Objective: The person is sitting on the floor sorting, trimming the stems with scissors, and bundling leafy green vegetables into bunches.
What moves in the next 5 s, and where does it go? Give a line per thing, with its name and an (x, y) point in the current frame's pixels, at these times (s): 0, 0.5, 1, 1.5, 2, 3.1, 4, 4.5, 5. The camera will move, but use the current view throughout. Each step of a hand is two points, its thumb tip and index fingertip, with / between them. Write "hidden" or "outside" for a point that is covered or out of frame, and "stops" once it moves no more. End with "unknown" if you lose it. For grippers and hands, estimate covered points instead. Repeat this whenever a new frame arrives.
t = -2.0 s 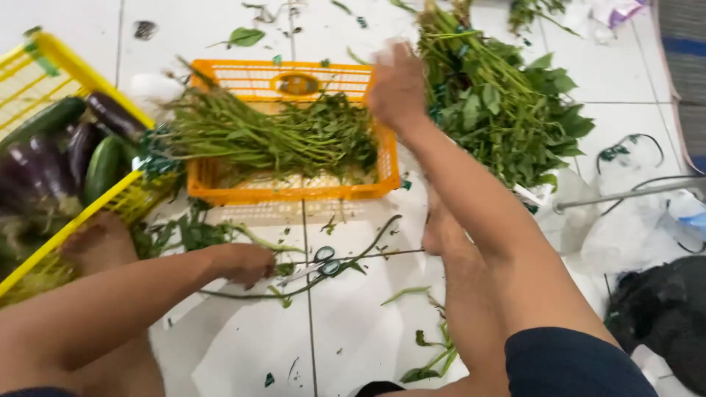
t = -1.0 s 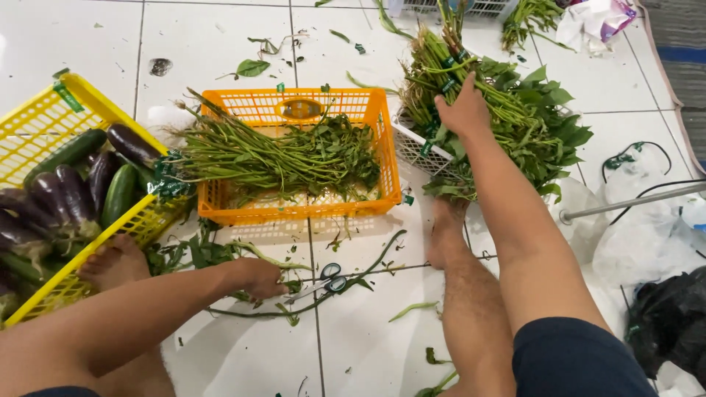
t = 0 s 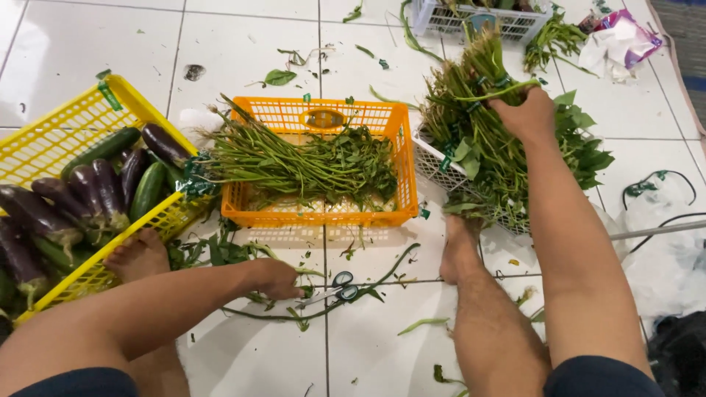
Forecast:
scissors with dark teal handles: (334, 291) (334, 291) (334, 291) (334, 291) (334, 291) (337, 284) (324, 270) (343, 188) (340, 167)
bunch of water spinach: (516, 108) (562, 61) (603, 44) (385, 140) (287, 200) (246, 208) (248, 209) (248, 216) (265, 218)
green printed tape band: (503, 83) hidden hidden hidden (296, 165) (262, 170) (263, 178) (278, 182) (292, 186)
long loose green stem: (499, 93) (540, 45) outside (365, 128) (369, 108) hidden hidden hidden hidden
left hand: (302, 296)/(281, 291) (299, 295)/(276, 295) (300, 288)/(283, 289) (349, 147)/(363, 129) (320, 182)/(319, 201) (282, 172)/(269, 192) (272, 173)/(265, 200) (257, 180)/(265, 188) (291, 187)/(298, 204)
right hand: (494, 96)/(516, 100) (539, 47)/(558, 46) outside (374, 134)/(358, 104) (385, 114)/(375, 89) (357, 288)/(356, 273) (325, 252)/(332, 252) (343, 148)/(340, 162) (345, 172)/(343, 169)

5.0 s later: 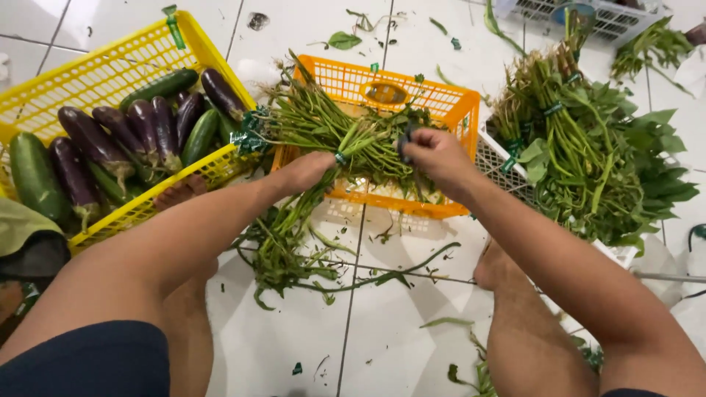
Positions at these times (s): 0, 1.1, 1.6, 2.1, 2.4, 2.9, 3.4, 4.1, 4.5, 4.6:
scissors with dark teal handles: (404, 149) (397, 115) (396, 117) (386, 120) (388, 123) (391, 123) (389, 124) (389, 130) (393, 136) (393, 136)
bunch of water spinach: (314, 187) (328, 189) (331, 194) stops
green printed tape band: (341, 159) (353, 159) (351, 162) (351, 158) (350, 158) (350, 160) (350, 160) (355, 164) stops
left hand: (340, 160)/(342, 178) (359, 176)/(343, 174) (355, 178)/(335, 176) (353, 178)/(332, 183) (353, 176)/(332, 182) (353, 179)/(330, 179) (355, 181)/(331, 179) (356, 185)/(331, 180) stops
right hand: (401, 155)/(400, 151) (392, 98)/(402, 91) (403, 94)/(403, 90) (400, 99)/(401, 98) (403, 103)/(403, 104) (402, 98)/(400, 109) (400, 98)/(399, 112) (397, 104)/(410, 111) (405, 109)/(415, 119) (405, 109)/(415, 117)

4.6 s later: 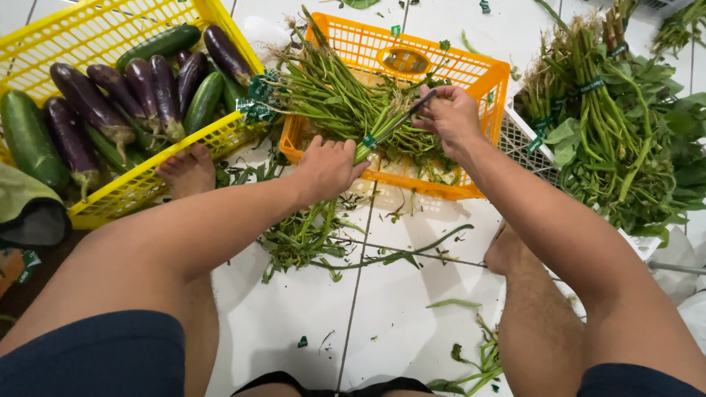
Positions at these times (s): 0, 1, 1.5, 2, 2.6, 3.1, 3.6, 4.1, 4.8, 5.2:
scissors with dark teal handles: (410, 111) (460, 81) (467, 101) (463, 106) (465, 109) (471, 111) (492, 100) (544, 73) (436, 190) (452, 205)
bunch of water spinach: (340, 173) (362, 163) (372, 152) (381, 158) (381, 163) (377, 180) (375, 172) (365, 170) (360, 152) (355, 71)
green printed tape band: (370, 142) (390, 127) (394, 115) (399, 118) (402, 124) (409, 152) (417, 155) (410, 154) (399, 152) (411, 150)
left hand: (369, 164)/(344, 158) (387, 153)/(389, 153) (397, 151)/(399, 138) (400, 157)/(410, 140) (402, 161)/(412, 144) (400, 184)/(398, 177) (407, 180)/(403, 178) (382, 189)/(385, 181) (379, 156)/(368, 157) (377, 44)/(370, 71)
right hand: (426, 82)/(436, 91) (493, 44)/(488, 38) (473, 122)/(535, 55) (456, 135)/(532, 72) (463, 114)/(520, 76) (479, 99)/(517, 60) (522, 66)/(547, 50) (579, 44)/(608, 37) (405, 163)/(416, 171) (421, 190)/(416, 170)

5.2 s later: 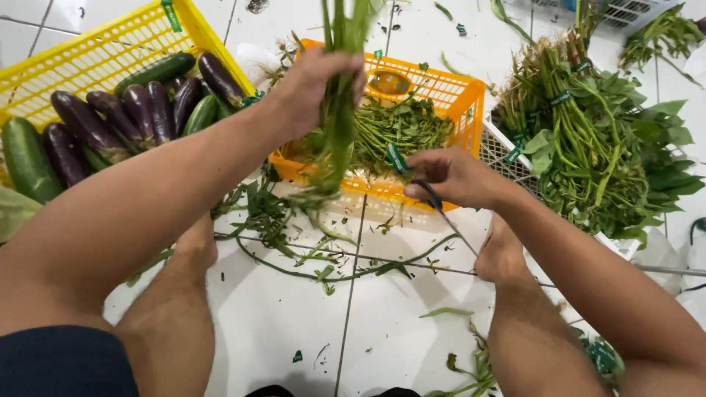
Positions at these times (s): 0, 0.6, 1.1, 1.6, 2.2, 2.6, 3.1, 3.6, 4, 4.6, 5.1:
scissors with dark teal handles: (440, 210) (444, 245) (424, 260) (397, 252) (375, 231) (399, 212) (384, 202) (451, 195) (532, 178) (502, 167) (406, 188)
bunch of water spinach: (342, 88) (388, 79) (424, 72) (368, 123) (368, 123) (368, 123) (368, 123) (368, 123) (368, 123) (368, 123) hidden
bunch of water spinach: (576, 136) (576, 136) (576, 136) (576, 136) (576, 136) (576, 136) (576, 136) (576, 136) (588, 138) (539, 115) (362, 141)
green printed tape band: (397, 159) (397, 213) (382, 228) (339, 208) (318, 192) (283, 156) (250, 121) (242, 132) stops
green printed tape band: (559, 98) (559, 98) (559, 98) (559, 98) (559, 98) (559, 98) (559, 98) (559, 98) (559, 98) (537, 74) (358, 116)
right hand: (410, 196)/(404, 178) (412, 248)/(401, 222) (396, 268)/(382, 241) (366, 258)/(344, 219) (343, 236)/(325, 191) (384, 198)/(387, 178) (379, 187)/(390, 182) (464, 181)/(451, 158) (558, 159)/(551, 131) (523, 153)/(504, 115) (393, 169)/(387, 146)

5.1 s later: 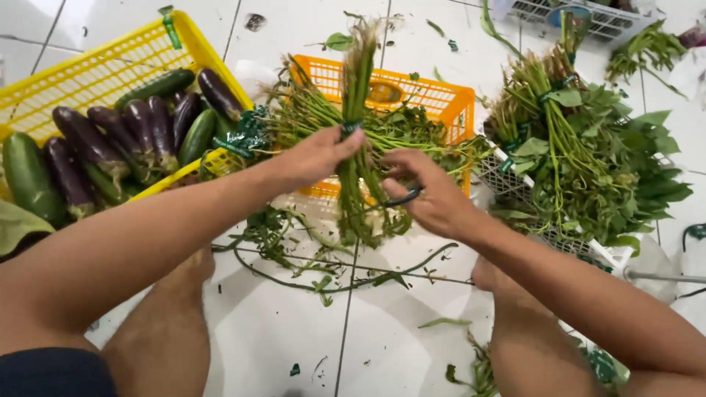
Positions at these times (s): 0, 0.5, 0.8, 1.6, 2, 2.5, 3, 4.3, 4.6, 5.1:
scissors with dark teal handles: (397, 201) (448, 140) (456, 127) (458, 136) (454, 127) (449, 138) (440, 159) (387, 248) stops
bunch of water spinach: (353, 154) (331, 165) (342, 171) (350, 179) (354, 181) (355, 194) (358, 184) (341, 179) (360, 193) (354, 204)
green printed tape band: (351, 129) (356, 136) (365, 147) (376, 156) (381, 159) (384, 175) (385, 161) hidden hidden (365, 201)
left hand: (362, 135)/(365, 142) (356, 167)/(349, 167) (365, 176)/(364, 173) (374, 186)/(380, 178) (376, 190)/(386, 172) (379, 201)/(378, 166) (384, 188)/(383, 182) (358, 145)/(342, 196) (359, 180)/(353, 186) (359, 187)/(354, 189)
right hand: (384, 182)/(379, 159) (452, 119)/(451, 103) (471, 109)/(480, 73) (521, 111)/(477, 73) (489, 104)/(488, 74) (470, 103)/(471, 96) (447, 112)/(454, 116) (381, 207)/(383, 206) (384, 216)/(378, 168) (390, 204)/(386, 189)

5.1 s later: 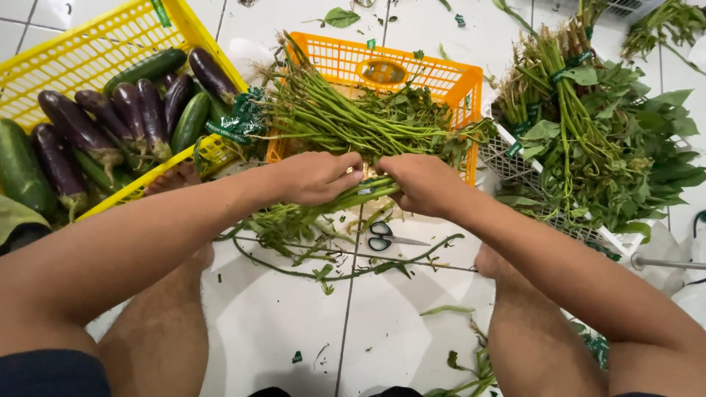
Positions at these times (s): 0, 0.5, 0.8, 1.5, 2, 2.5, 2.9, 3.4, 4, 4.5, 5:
bunch of water spinach: (353, 193) (359, 182) (359, 185) (352, 195) (342, 190) (383, 110) (480, 61) (356, 119) stops
bunch of water spinach: (568, 108) (568, 108) (568, 108) (568, 108) (568, 108) (568, 108) (568, 108) (568, 108) (571, 105) (584, 105) (461, 103)
green printed tape band: (365, 190) (368, 177) (369, 181) (371, 191) (365, 163) (266, 24) (225, 86) hidden hidden hidden hidden
left hand: (358, 176)/(353, 178) (361, 182)/(357, 169) (359, 178)/(360, 171) (361, 189)/(359, 193) (360, 142)/(360, 151) (250, 29)/(241, 40) (203, 63)/(202, 44) (229, 115)/(229, 103) (249, 148)/(240, 109) (306, 177)/(298, 171) (373, 120)/(355, 112)
right hand: (391, 191)/(387, 176) (380, 202)/(384, 172) (378, 205)/(382, 190) (381, 203)/(387, 182) (383, 195)/(389, 183) (425, 122)/(421, 97) (518, 71)/(522, 33) (325, 86)/(355, 55) (537, 113)/(564, 93) (568, 100)/(574, 98) (435, 121)/(440, 103)

